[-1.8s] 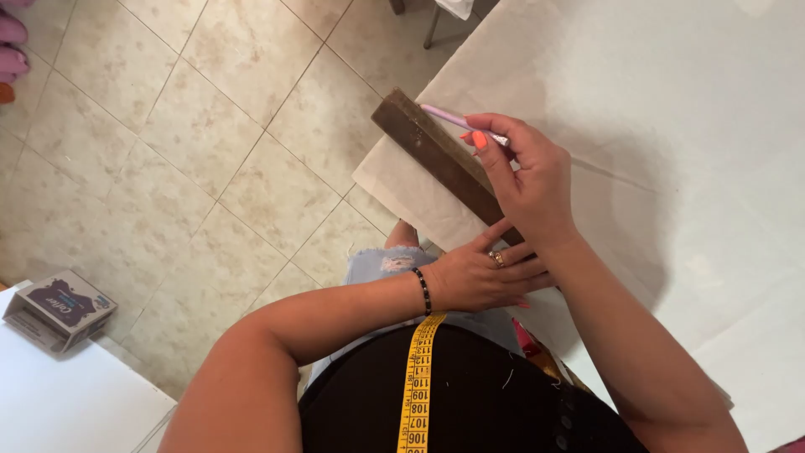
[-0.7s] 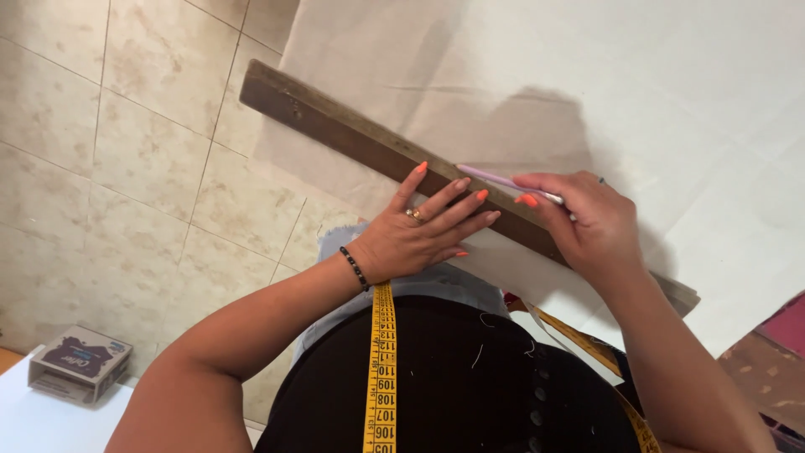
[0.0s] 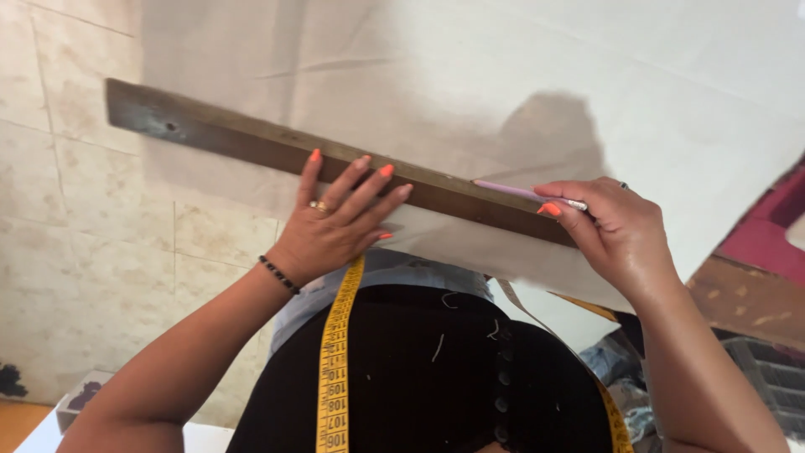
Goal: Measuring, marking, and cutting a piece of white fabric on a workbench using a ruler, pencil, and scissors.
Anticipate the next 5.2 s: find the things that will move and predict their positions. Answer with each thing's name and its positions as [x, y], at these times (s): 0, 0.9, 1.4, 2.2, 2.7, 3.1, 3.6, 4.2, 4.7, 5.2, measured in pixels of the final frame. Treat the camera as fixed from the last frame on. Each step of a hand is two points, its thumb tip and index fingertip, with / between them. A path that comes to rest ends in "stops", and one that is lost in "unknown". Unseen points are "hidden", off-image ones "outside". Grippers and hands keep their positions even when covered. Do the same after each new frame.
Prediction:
long brown ruler: [352, 171] [372, 173] [383, 176] [383, 178] [362, 210] [328, 220] [321, 241] [342, 237] [598, 217] [538, 203]
lilac pencil: [528, 194] [655, 227] [687, 237] [782, 292] hidden hidden hidden hidden hidden hidden
white fabric piece: [465, 101] [465, 101] [465, 101] [465, 101] [465, 101] [465, 101] [465, 101] [465, 101] [465, 101] [424, 72]
left hand: [397, 230]/[409, 189] [397, 235]/[410, 189] [397, 233]/[408, 189] [395, 217]/[406, 193] [351, 250]/[373, 208] [316, 237]/[331, 227] [276, 256]/[290, 249] [345, 289]/[373, 304] [591, 219]/[607, 234] [524, 212]/[577, 137]
right hand: [556, 207]/[541, 191] [684, 244]/[674, 223] [717, 252]/[707, 235] outside [494, 293]/[513, 267] [518, 293]/[512, 285] [536, 292]/[529, 307] [465, 377]/[493, 326] [484, 377]/[514, 343] [486, 372]/[529, 340]

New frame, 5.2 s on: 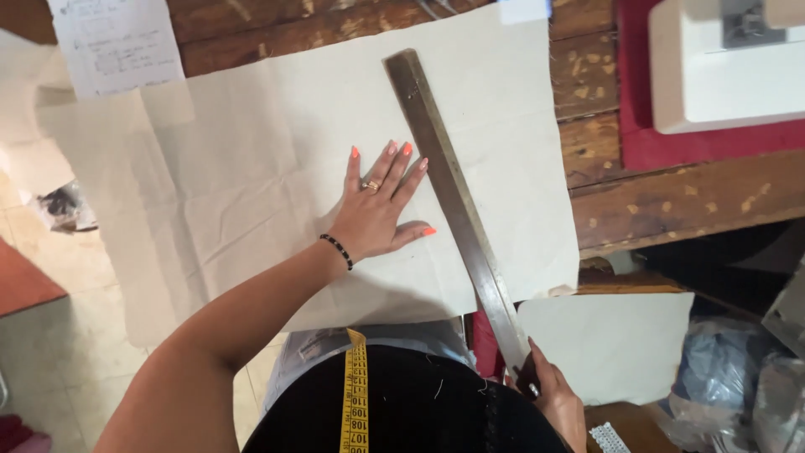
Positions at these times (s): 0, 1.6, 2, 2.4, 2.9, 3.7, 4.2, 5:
long brown ruler: [463, 220] [444, 202] [440, 207] [438, 204] [436, 195] [435, 204] [433, 187] [434, 186]
lilac pencil: hidden hidden [490, 383] [487, 382] [479, 368] stops
white fabric piece: [327, 182] [349, 175] stops
left hand: [432, 229]/[425, 163] [346, 25]/outside [439, 159]/[417, 79] [439, 153]/[418, 77] [431, 129]/[410, 55] stops
right hand: [507, 386]/[531, 336] [472, 373]/[498, 326] [467, 383]/[493, 333] [462, 384]/[492, 330] [453, 370]/[487, 320] [457, 377]/[487, 326] [455, 372]/[488, 323] [462, 375]/[488, 324]

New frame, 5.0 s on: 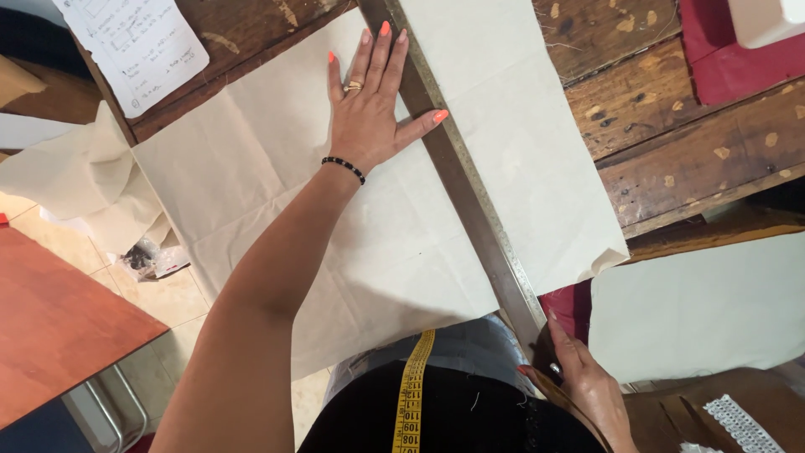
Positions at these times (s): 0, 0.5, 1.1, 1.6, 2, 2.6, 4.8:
long brown ruler: [462, 180] [463, 180] [471, 201] [454, 172] [451, 168] [451, 165] [476, 203]
lilac pencil: [555, 369] [557, 370] [601, 163] outside outside [425, 16] [655, 306]
left hand: [443, 114]/[401, 38] [444, 115]/[403, 38] [439, 114]/[398, 32] [435, 113]/[393, 31] [438, 119]/[391, 31] [441, 118]/[393, 29] [413, 115]/[403, 75]
right hand: [533, 377]/[553, 317] [524, 377]/[552, 320] [640, 175]/[626, 167] outside outside [436, 27]/[429, 11] [696, 301]/[699, 294]

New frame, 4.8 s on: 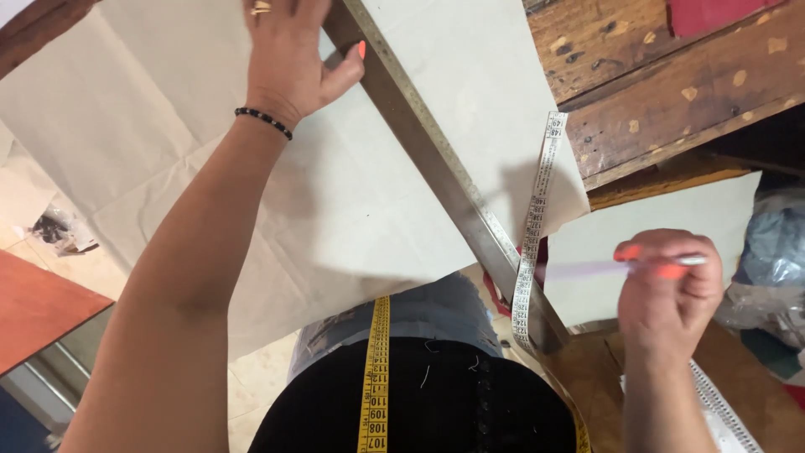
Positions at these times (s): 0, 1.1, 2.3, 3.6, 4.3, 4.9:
long brown ruler: [431, 157] [306, 324] [431, 241] [461, 212] stops
lilac pencil: [616, 267] hidden [620, 121] hidden hidden hidden
yellow measuring tape: [533, 226] [533, 226] [643, 110] hidden [411, 258] [302, 189]
left hand: [353, 51]/outside [266, 330]/[231, 335] [376, 244]/[372, 222] [479, 319]/[345, 260] [246, 296]/[339, 247] [66, 185]/[143, 165]
right hand: [657, 261]/[661, 253] [520, 326]/[476, 273] [653, 119]/[592, 87] unknown

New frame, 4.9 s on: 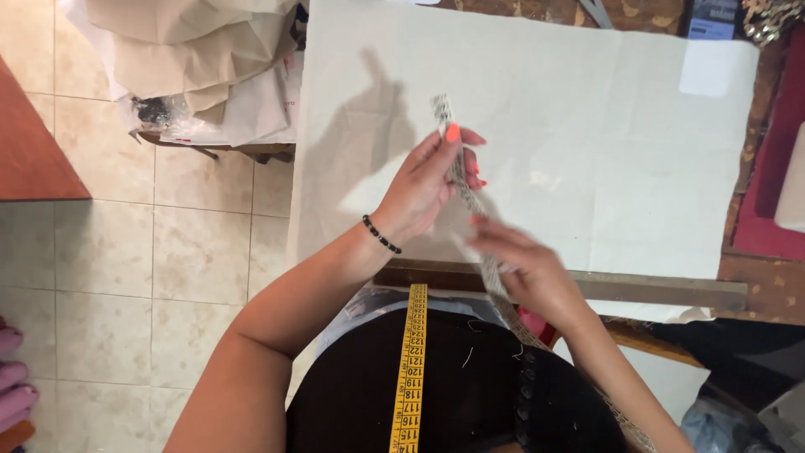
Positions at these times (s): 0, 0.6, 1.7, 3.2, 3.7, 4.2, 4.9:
lilac pencil: hidden [489, 207] [501, 228] [489, 250] [484, 258] [480, 250] [478, 263]
yellow measuring tape: [475, 208] [468, 171] [482, 189] [482, 199] [483, 195] [487, 170] [486, 168]
left hand: [454, 130]/[478, 144] [480, 112]/[485, 108] [495, 84]/[500, 52] unknown
right hand: [506, 262]/[468, 247] [460, 198]/[446, 210] [474, 226]/[469, 231] [474, 250]/[491, 260] [468, 258]/[483, 237] [469, 250]/[483, 223] [466, 262]/[479, 236]

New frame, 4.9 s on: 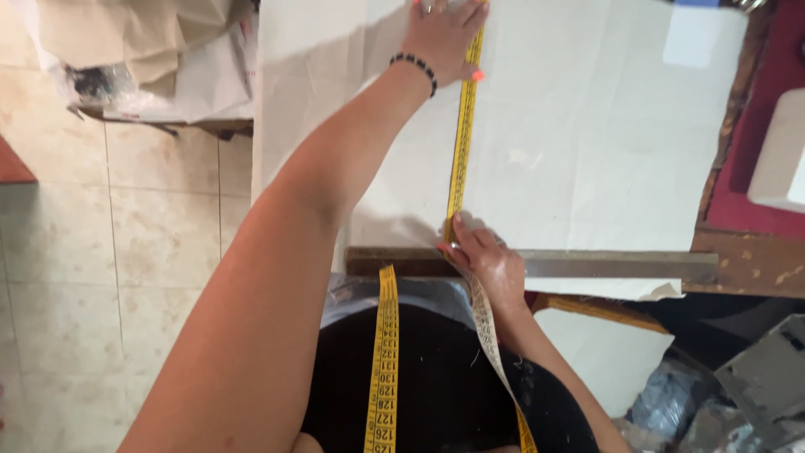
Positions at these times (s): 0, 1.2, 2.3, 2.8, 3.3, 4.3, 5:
lilac pencil: [455, 247] [557, 258] [614, 253] [615, 256] [610, 257] [653, 225] [507, 158]
yellow measuring tape: [463, 145] [541, 152] [608, 168] [611, 178] [603, 175] [521, 153] [398, 170]
left hand: [484, 74]/[486, 2] [558, 89]/[572, 23] [625, 96]/[614, 71] unknown
right hand: [442, 245]/[456, 218] [533, 263]/[538, 232] [592, 256]/[598, 226] [598, 251]/[600, 227] [594, 256]/[598, 229] [620, 225]/[611, 234] [488, 175]/[497, 184]

